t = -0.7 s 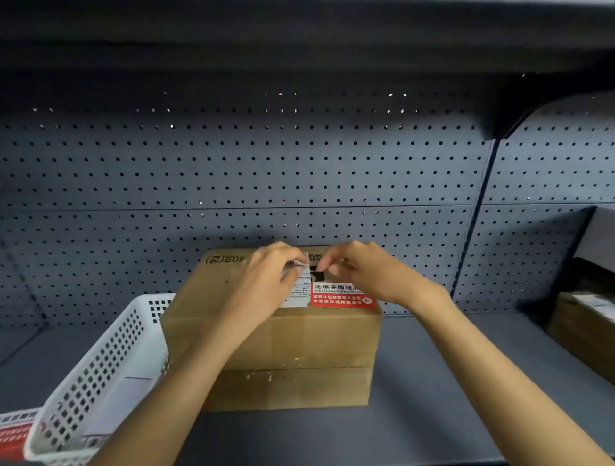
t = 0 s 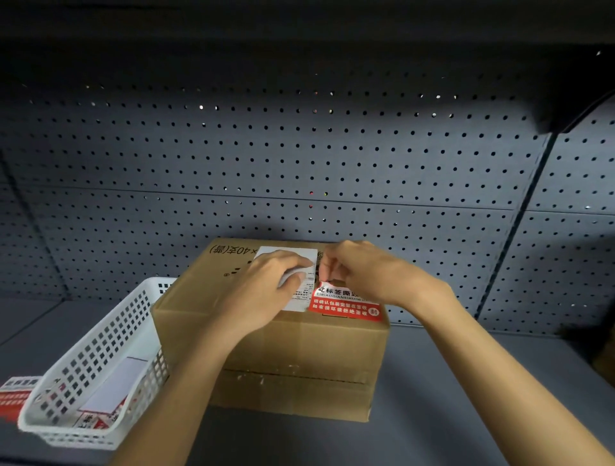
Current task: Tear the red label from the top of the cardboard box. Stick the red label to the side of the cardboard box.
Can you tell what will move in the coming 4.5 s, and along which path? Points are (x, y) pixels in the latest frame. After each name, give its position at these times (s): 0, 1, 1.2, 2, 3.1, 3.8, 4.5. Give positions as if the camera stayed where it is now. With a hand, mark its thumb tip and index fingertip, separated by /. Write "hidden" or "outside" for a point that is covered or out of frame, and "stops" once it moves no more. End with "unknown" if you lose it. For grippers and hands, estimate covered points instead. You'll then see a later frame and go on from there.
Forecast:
red and white warning label: (345, 299) (339, 280) (320, 316) (256, 430) (283, 390) (281, 382) (271, 376)
left hand: (303, 270)/(311, 259) (305, 278)/(312, 260) (284, 245)/(297, 246) (235, 400)/(235, 405) (261, 370)/(243, 384) (258, 366)/(239, 374) (254, 358)/(229, 369)
right hand: (336, 269)/(322, 281) (334, 251)/(332, 233) (312, 285)/(308, 263) (258, 393)/(255, 361) (308, 368)/(319, 395) (308, 360)/(316, 384) (285, 358)/(314, 396)

